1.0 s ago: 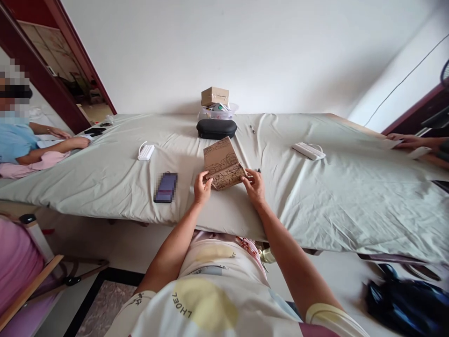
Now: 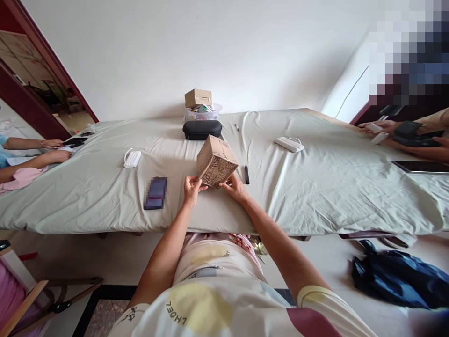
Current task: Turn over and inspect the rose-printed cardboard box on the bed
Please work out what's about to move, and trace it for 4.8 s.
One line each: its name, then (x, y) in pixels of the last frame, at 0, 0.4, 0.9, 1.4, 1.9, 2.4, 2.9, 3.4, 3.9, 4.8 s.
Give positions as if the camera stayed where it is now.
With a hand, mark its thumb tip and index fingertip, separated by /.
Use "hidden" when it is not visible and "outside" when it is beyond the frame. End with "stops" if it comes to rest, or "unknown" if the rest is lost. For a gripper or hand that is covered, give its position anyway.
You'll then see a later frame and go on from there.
rose-printed cardboard box: (217, 161) (216, 161) (216, 161) (213, 161) (210, 165) (211, 167) (213, 169) (206, 168) (209, 164) (213, 169)
left hand: (202, 178)/(196, 180) (203, 178)/(197, 180) (203, 178)/(198, 181) (206, 179)/(197, 174) (202, 179)/(200, 172) (201, 180)/(201, 173) (202, 181)/(201, 174) (194, 180)/(191, 169) (212, 184)/(204, 174) (194, 181)/(194, 172)
right hand: (218, 183)/(222, 172) (218, 183)/(222, 169) (217, 185)/(223, 168) (217, 186)/(219, 174) (230, 174)/(230, 169) (225, 176)/(229, 169) (227, 176)/(226, 171) (217, 189)/(214, 176) (214, 187)/(209, 176) (235, 171)/(236, 174)

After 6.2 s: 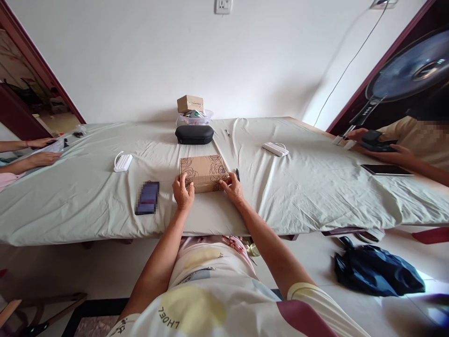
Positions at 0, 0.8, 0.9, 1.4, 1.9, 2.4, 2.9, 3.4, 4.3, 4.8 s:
left hand: (191, 182)/(185, 174) (191, 183)/(185, 173) (191, 184)/(186, 174) (190, 184)/(187, 174) (189, 184)/(187, 174) (189, 184)/(187, 174) (189, 184)/(187, 174) (188, 184)/(186, 173) (191, 185)/(185, 172) (208, 190)/(196, 175)
right hand: (219, 180)/(224, 175) (220, 180)/(224, 175) (220, 180)/(225, 175) (222, 180)/(225, 177) (222, 179)/(225, 176) (222, 179)/(225, 175) (221, 179)/(225, 175) (222, 180)/(223, 169) (216, 187)/(217, 174) (211, 189)/(208, 179)

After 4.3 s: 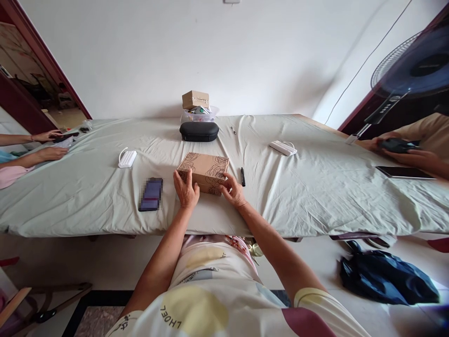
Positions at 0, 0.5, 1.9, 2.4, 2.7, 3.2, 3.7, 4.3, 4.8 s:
black marker pen: (243, 176) (243, 176) (243, 176) (243, 176) (243, 176) (243, 176) (242, 173) (243, 175) (225, 192)
left hand: (194, 183)/(189, 169) (212, 189)/(200, 173) (201, 183)/(197, 173) (200, 182)/(197, 173) (201, 183)/(196, 173) (200, 183)/(196, 172) (200, 183)/(196, 171) (198, 182)/(191, 169) (198, 182)/(191, 169)
right hand: (220, 185)/(221, 173) (215, 187)/(212, 177) (223, 180)/(223, 171) (222, 180)/(224, 171) (223, 178)/(224, 172) (222, 179)/(223, 170) (238, 180)/(238, 178) (243, 171)/(246, 174) (222, 197)/(220, 194)

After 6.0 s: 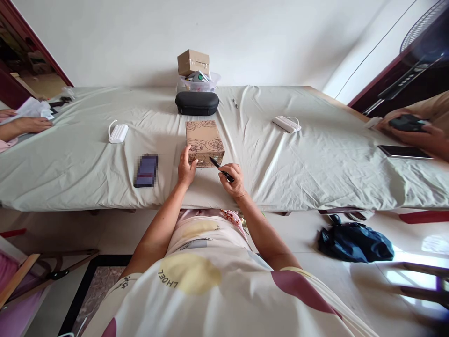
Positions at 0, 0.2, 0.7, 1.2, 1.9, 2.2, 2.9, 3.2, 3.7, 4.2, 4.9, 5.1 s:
black marker pen: (222, 169) (222, 168) (246, 160) (240, 139) (240, 147) stops
smartphone with lit screen: (146, 170) (146, 170) (146, 170) (146, 170) (146, 170) (146, 170) (150, 166) (148, 166) (151, 174) (184, 167) (211, 171) (211, 170)
left hand: (197, 158)/(190, 145) (197, 158)/(190, 145) (197, 158)/(189, 144) (196, 158)/(186, 144) (194, 161)/(188, 147) (191, 160)/(187, 148) (145, 164)/(137, 157) (155, 174)/(138, 176) (154, 184)/(139, 179) (190, 183)/(178, 174) (210, 195)/(198, 171) (207, 195)/(197, 171)
right hand: (219, 173)/(217, 170) (220, 171)/(217, 169) (244, 164)/(242, 161) (239, 142)/(236, 139) (220, 158)/(221, 158) (216, 166)/(219, 164) (217, 159)/(217, 162) (224, 153)/(220, 161) (237, 150)/(232, 157) (203, 201)/(198, 179) (216, 199)/(209, 188) (217, 197)/(210, 187)

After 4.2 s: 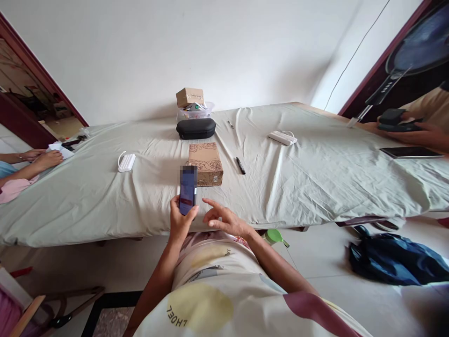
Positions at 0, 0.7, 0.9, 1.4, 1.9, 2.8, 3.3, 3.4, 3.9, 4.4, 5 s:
smartphone with lit screen: (187, 190) (214, 192) (214, 192) (210, 193) (181, 188) (160, 192) stops
left hand: (195, 205)/(183, 198) (215, 217)/(201, 193) (212, 217)/(200, 193) (213, 214)/(198, 193) (192, 203)/(174, 191) (183, 189)/(168, 175) (199, 173)/(191, 163) (199, 173)/(193, 164) (202, 173)/(194, 165) (199, 175)/(192, 164) (197, 175)/(191, 164)
right hand: (209, 224)/(202, 201) (221, 221)/(213, 210) (222, 219)/(214, 208) (215, 221)/(210, 210) (196, 207)/(194, 197) (270, 104)/(286, 89) (278, 97)/(274, 88) (250, 129)/(247, 123) (218, 163)/(218, 149) (218, 170)/(219, 156) (218, 172)/(217, 161)

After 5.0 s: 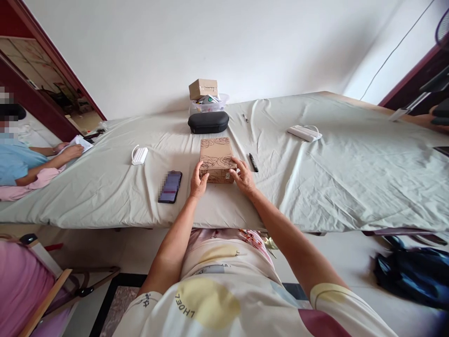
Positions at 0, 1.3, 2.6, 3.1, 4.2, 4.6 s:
rose-printed cardboard box: (217, 160) (216, 159) (222, 155) (225, 157) (217, 156) (219, 157)
left hand: (208, 172)/(201, 160) (208, 172)/(201, 162) (207, 172)/(201, 168) (212, 175)/(206, 173) (223, 182)/(196, 161) (221, 181)/(198, 162)
right hand: (229, 169)/(229, 157) (231, 171)/(231, 163) (227, 175)/(230, 168) (227, 179)/(229, 172) (218, 183)/(215, 178) (216, 185)/(214, 180)

